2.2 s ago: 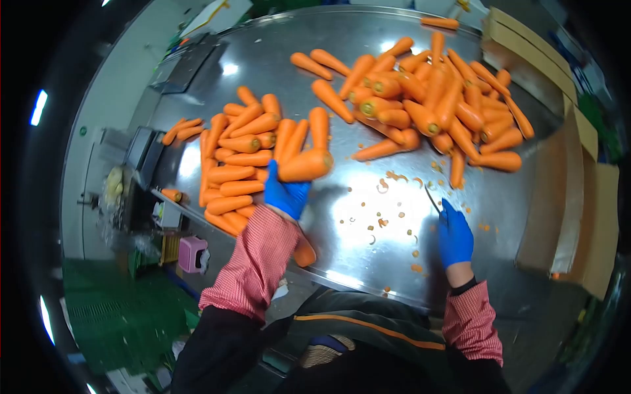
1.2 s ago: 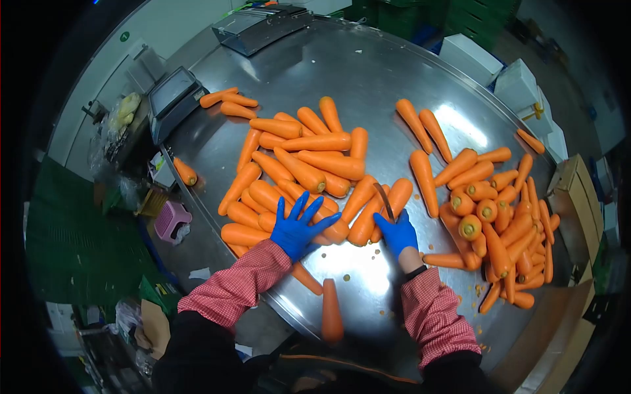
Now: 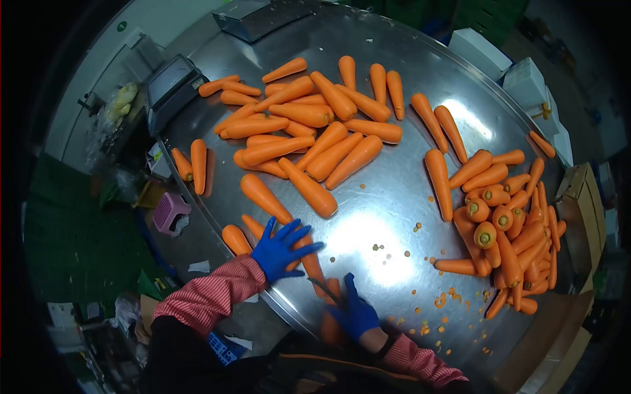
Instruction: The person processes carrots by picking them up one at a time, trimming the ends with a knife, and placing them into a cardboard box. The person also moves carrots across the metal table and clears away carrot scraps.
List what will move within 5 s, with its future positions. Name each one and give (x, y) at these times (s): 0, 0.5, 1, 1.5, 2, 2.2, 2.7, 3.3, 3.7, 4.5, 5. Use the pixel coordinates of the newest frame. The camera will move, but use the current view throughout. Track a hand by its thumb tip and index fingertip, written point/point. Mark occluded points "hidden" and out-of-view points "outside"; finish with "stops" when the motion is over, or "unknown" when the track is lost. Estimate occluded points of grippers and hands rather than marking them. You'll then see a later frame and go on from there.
curved knife: (327, 293) (349, 242) (564, 232) (545, 239) (515, 319) (500, 336) (494, 381) outside outside (506, 392) (482, 388)
long carrot: hidden hidden hidden hidden hidden hidden (474, 349) (474, 349) (468, 350) (468, 348) (444, 338)
left hand: (301, 276)/(317, 246) (289, 207)/(289, 176) (493, 192)/(484, 159) (514, 230)/(504, 202) (490, 310)/(507, 282) (466, 327)/(484, 309) (455, 336)/(478, 322) (468, 373)/(483, 364) (476, 372)/(484, 369) (504, 370)/(498, 363) (480, 367)/(482, 368)
right hand: (329, 310)/(352, 277) (350, 262)/(356, 240) (557, 236)/(563, 234) (544, 249)/(543, 240) (510, 318)/(530, 301) (494, 342)/(515, 327) (484, 389)/(489, 378) outside outside outside/(503, 393) (485, 392)/(498, 385)

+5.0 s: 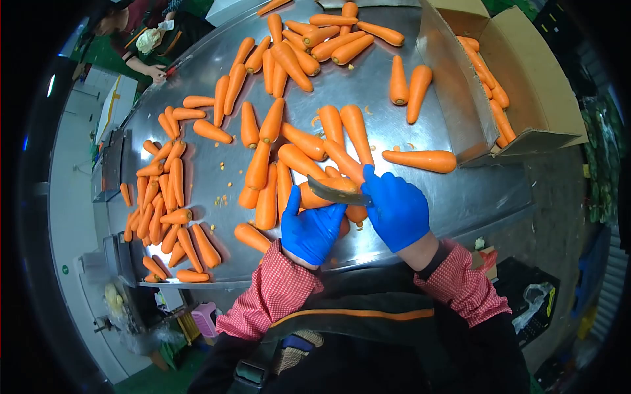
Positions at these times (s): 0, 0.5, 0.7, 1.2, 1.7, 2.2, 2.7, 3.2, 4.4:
curved knife: (340, 195) (377, 184) (371, 181) (363, 187) (379, 170) (392, 170) (295, 202) (254, 225) (240, 277)
long carrot: (325, 192) (201, 217) (192, 214) stops
large carrot: (301, 163) (301, 163) (302, 171) (325, 182) (313, 197) (325, 205) (261, 227) (240, 234) (194, 262)
left hand: (295, 185)/(330, 178) (206, 196)/(220, 186) (308, 181)/(317, 158) (334, 197)/(337, 156) (324, 215)/(324, 176) (329, 228)/(321, 189) (226, 245)/(243, 222) (217, 246)/(227, 233) (198, 288)/(204, 276)
right hand: (373, 192)/(369, 170) (387, 196)/(388, 183) (383, 194)/(382, 181) (381, 193)/(384, 171) (393, 182)/(390, 168) (392, 174)/(385, 165) (313, 209)/(297, 201) (266, 223)/(247, 209) (248, 282)/(235, 272)

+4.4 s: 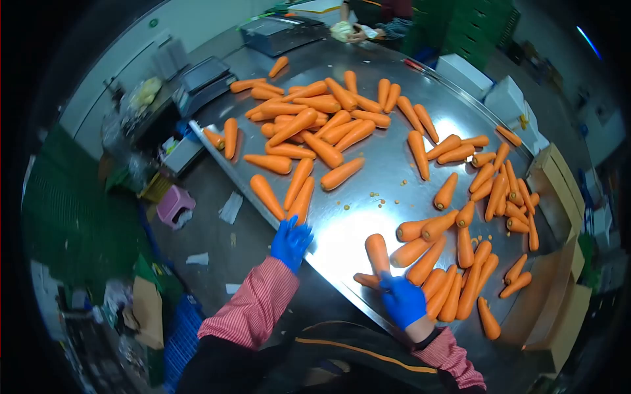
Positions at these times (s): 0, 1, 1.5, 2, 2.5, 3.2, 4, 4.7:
curved knife: (381, 283) (275, 308) (280, 280) (271, 286) (295, 260) (430, 293) (411, 263) (405, 245)
white paper strip: (234, 289) (234, 289) (238, 286) (192, 226) (282, 79) (358, 62) hidden hidden
large carrot: (301, 200) hidden hidden hidden (319, 184) stops
thick carrot: (378, 255) (378, 255) (378, 255) (378, 255) (378, 255) (390, 271) (402, 253) (404, 224)
left hand: (282, 222)/(294, 219) (231, 297)/(233, 297) (254, 285)/(255, 291) (212, 243)/(203, 231) (269, 104)/(268, 90) (387, 266)/(399, 271) (384, 264)/(406, 249) (388, 202)/(400, 216)
right hand: (383, 293)/(381, 275) (272, 313)/(278, 315) (278, 285)/(279, 292) (269, 295)/(270, 299) (295, 273)/(299, 273) (414, 286)/(405, 278) (420, 285)/(430, 274) (414, 263)/(428, 250)

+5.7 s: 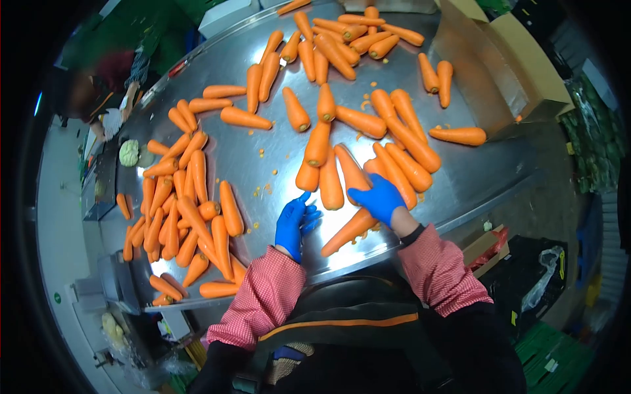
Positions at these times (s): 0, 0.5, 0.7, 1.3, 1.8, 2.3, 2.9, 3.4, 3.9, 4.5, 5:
curved knife: (451, 119) (512, 81) (433, 140) (354, 182) (361, 177) (314, 217) (357, 189) (383, 188) (334, 188) (317, 208) (352, 178)
short carrot: (375, 172) (533, 40) hidden hidden hidden hidden hidden hidden hidden hidden hidden
large carrot: (352, 172) (343, 175) (342, 181) (325, 204) (312, 229) (296, 208) (204, 208) (249, 141) stops
tapered carrot: (330, 182) (330, 182) (330, 182) (330, 182) (330, 182) (330, 182) (330, 182) (308, 166) (319, 205) (292, 199) (203, 196)
left hand: (302, 203)/(305, 197) (348, 190)/(324, 178) (347, 203)/(324, 179) (327, 216)/(317, 187) (316, 242)/(306, 201) (268, 212)/(294, 200) (227, 186)/(238, 177) (315, 159)/(299, 149) (322, 222)/(312, 187) (264, 194)/(288, 185) (186, 200)/(203, 186)
right hand: (357, 193)/(367, 181) (510, 63)/(489, 67) (424, 146)/(411, 151) (366, 199)/(366, 181) (374, 193)/(372, 184) (338, 215)/(333, 192) (374, 202)/(373, 184) (397, 204)/(396, 194) (363, 188)/(354, 173) (342, 206)/(334, 182) (370, 186)/(366, 165)

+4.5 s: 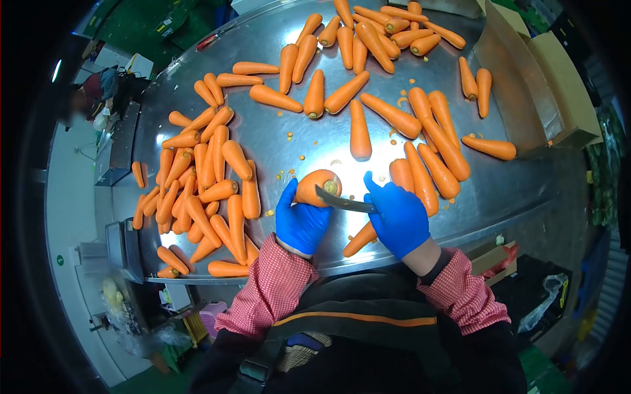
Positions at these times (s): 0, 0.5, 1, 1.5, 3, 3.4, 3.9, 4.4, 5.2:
curved knife: (347, 204) (384, 176) (416, 183) (385, 170) (401, 168) (434, 158) (392, 151) (396, 165) (395, 155)
tapered carrot: (317, 188) (223, 174) (221, 190) stops
tapered carrot: (360, 131) (360, 131) (358, 131) (361, 182) (236, 160) stops
carrot with dark stem end: (346, 93) (346, 93) (346, 93) (346, 93) (352, 85) (356, 108) (369, 164) (372, 169) (337, 186)
left hand: (292, 181)/(317, 175) (206, 178)/(225, 164) (369, 130)/(341, 113) (365, 203)/(359, 164) (349, 87)/(335, 67) (362, 120)/(352, 94) (372, 185)/(372, 145) (367, 191)/(372, 152) (314, 178)/(338, 173)
right hand: (372, 205)/(368, 179) (401, 187)/(400, 165) (426, 195)/(432, 176) (409, 176)/(406, 154) (414, 178)/(416, 160) (436, 168)/(438, 153) (420, 163)/(416, 147) (417, 169)/(414, 154) (393, 179)/(391, 161)

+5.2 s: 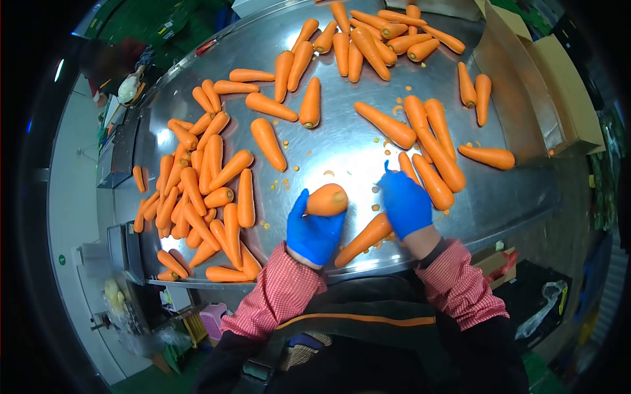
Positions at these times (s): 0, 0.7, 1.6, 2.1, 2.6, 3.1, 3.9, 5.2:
curved knife: (385, 168) (383, 191) (364, 188) (364, 205) (386, 169) (364, 186) (333, 179) (360, 183)
carrot with dark stem end: (325, 201) (213, 164) stops
carrot with dark stem end: (311, 103) (313, 92) (346, 199) (324, 194) (280, 200) (208, 165) stops
tapered carrot: (271, 106) (271, 106) (271, 106) (271, 106) (271, 106) (269, 107) (309, 174) (227, 207)
left hand: (303, 193)/(327, 187) (328, 97)/(299, 86) (353, 221)/(346, 184) (297, 182)/(322, 175) (251, 194)/(273, 183) (284, 127)/(285, 100) (315, 184)/(316, 152) (203, 208)/(215, 196)
right hand: (384, 193)/(381, 174) (402, 202)/(403, 184) (391, 195)/(387, 173) (385, 209)/(384, 184) (404, 185)/(402, 169) (384, 198)/(382, 179) (362, 184)/(353, 158) (379, 198)/(375, 178)

